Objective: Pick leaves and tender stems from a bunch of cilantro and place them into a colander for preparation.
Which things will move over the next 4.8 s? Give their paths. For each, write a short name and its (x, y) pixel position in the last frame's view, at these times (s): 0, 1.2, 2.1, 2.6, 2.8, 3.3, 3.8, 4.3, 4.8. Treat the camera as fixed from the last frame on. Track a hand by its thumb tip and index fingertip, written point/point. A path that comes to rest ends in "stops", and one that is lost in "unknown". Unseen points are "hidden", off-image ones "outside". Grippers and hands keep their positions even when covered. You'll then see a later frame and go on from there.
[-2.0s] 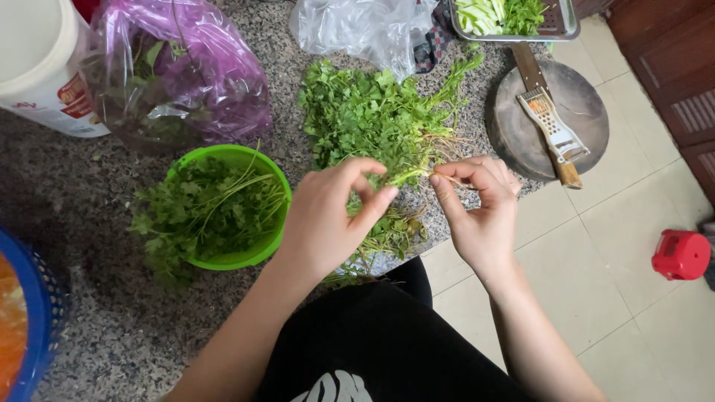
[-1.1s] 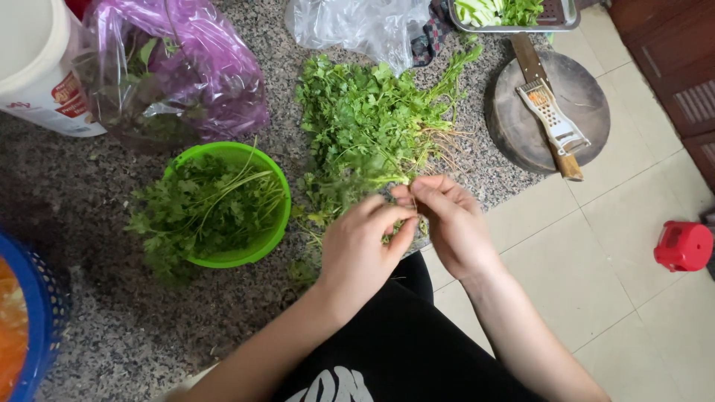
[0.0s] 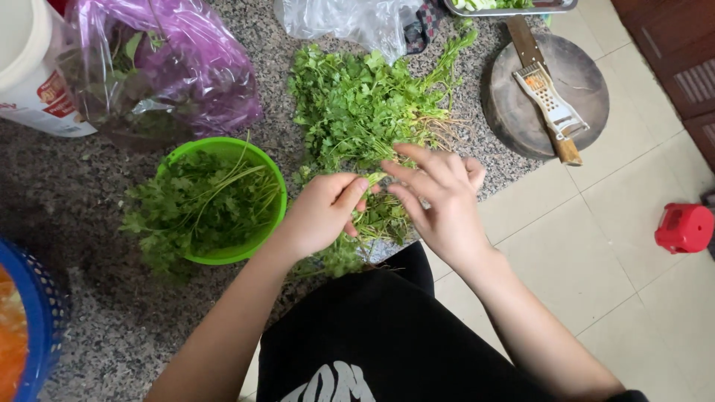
cilantro sprig: (360, 188) (227, 189) (246, 190) hidden hidden hidden hidden hidden hidden
cilantro sprig: hidden hidden hidden (374, 142) (367, 144) (371, 143) (418, 120) (385, 125) (378, 172)
left hand: (364, 185)/(374, 195) (258, 160)/(261, 156) (264, 188)/(250, 161) (371, 222)/(378, 209) (384, 228)/(401, 204) (364, 199)/(377, 173) (364, 197)/(377, 185) (449, 193)/(446, 135) (403, 179)/(395, 166)
right hand: (394, 188)/(391, 166) (382, 200)/(368, 203) (384, 184)/(382, 178) (402, 172)/(406, 171) (409, 174)/(406, 173) (450, 157)/(442, 156) (540, 132)/(523, 132) (497, 141)/(489, 143) (425, 172)/(428, 147)

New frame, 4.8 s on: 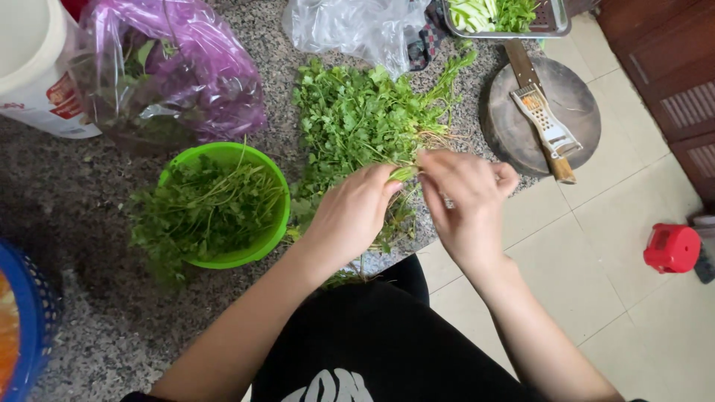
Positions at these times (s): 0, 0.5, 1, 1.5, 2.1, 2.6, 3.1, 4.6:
cilantro sprig: (374, 179) (347, 204) (352, 196) (344, 218) (285, 190) (200, 198) (221, 205) hidden
cilantro sprig: hidden hidden hidden hidden hidden hidden (360, 167) (457, 101)
left hand: (399, 186)/(391, 173) (382, 197)/(382, 209) (391, 185)/(388, 182) (377, 209)/(373, 212) (300, 149)/(308, 170) (223, 154)/(224, 163) (262, 195)/(241, 172) (343, 192)/(358, 165)
right hand: (421, 180)/(424, 155) (399, 200)/(399, 191) (407, 179)/(405, 188) (394, 205)/(400, 202) (410, 173)/(402, 181) (393, 197)/(392, 195) (377, 196)/(381, 190) (528, 157)/(519, 155)

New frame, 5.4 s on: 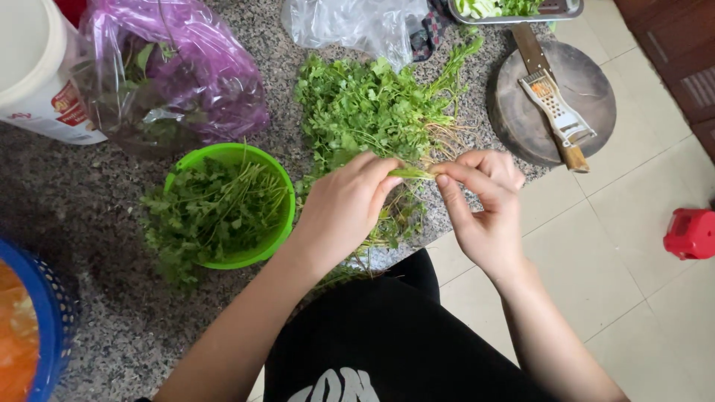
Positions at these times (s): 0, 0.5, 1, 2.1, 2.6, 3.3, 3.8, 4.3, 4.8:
cilantro sprig: (374, 173) (367, 183) (377, 197) (244, 196) hidden hidden hidden hidden hidden
thin cilantro sprig: hidden hidden hidden hidden hidden (379, 208) (371, 205) (281, 185) (247, 196)
left hand: (399, 183)/(399, 163) (391, 192)/(387, 178) (408, 191)/(401, 190) (267, 200)/(228, 164) (295, 179)/(294, 158) (396, 207)/(394, 198) (383, 205)/(379, 202) (301, 178)/(298, 185) (267, 200)/(247, 172)
right hand: (439, 181)/(437, 172) (415, 198)/(418, 185) (436, 175)/(429, 185) (425, 175)/(423, 171) (440, 180)/(438, 171) (412, 200)/(411, 190) (414, 198)/(417, 191) (418, 201)/(412, 193) (396, 185)/(396, 182)

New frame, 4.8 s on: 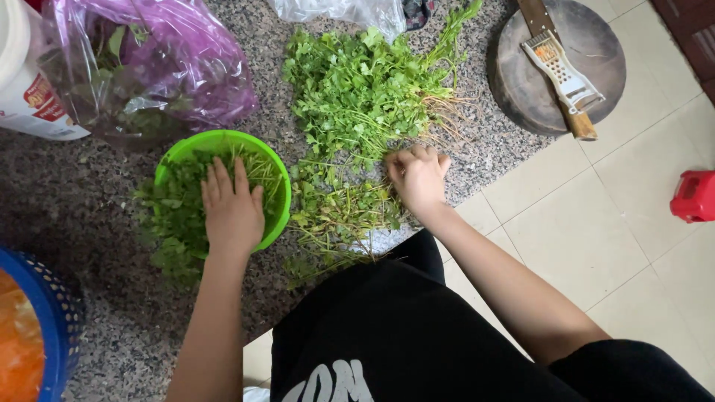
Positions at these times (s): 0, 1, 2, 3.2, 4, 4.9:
cilantro sprig: (366, 132) (370, 119) (366, 126) (346, 142) (351, 142) (340, 164)
left hand: (258, 187)/(236, 160) (368, 182)/(379, 171) (368, 167)/(375, 156) (372, 178)/(375, 173) (308, 159)/(301, 152) (372, 182)/(370, 174)
right hand: (392, 166)/(391, 163) (412, 151)/(404, 149) (413, 151)/(402, 158) (398, 163)/(384, 165) (394, 173)/(389, 165) (390, 170)/(388, 158)

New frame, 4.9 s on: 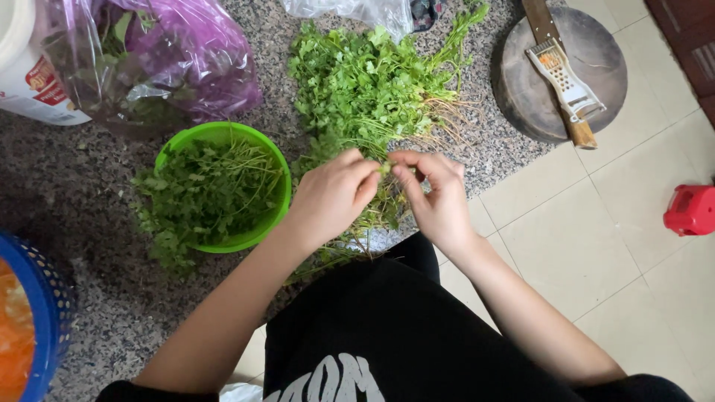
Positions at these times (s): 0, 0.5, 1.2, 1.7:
cilantro sprig: (346, 162) (340, 175) (334, 192) (325, 191)
left hand: (377, 181)/(375, 173) (372, 178)/(374, 173) (374, 190)/(365, 200) (355, 173)/(362, 169)
right hand: (396, 170)/(394, 158) (371, 188)/(379, 158) (376, 192)/(374, 176) (391, 187)/(382, 185)

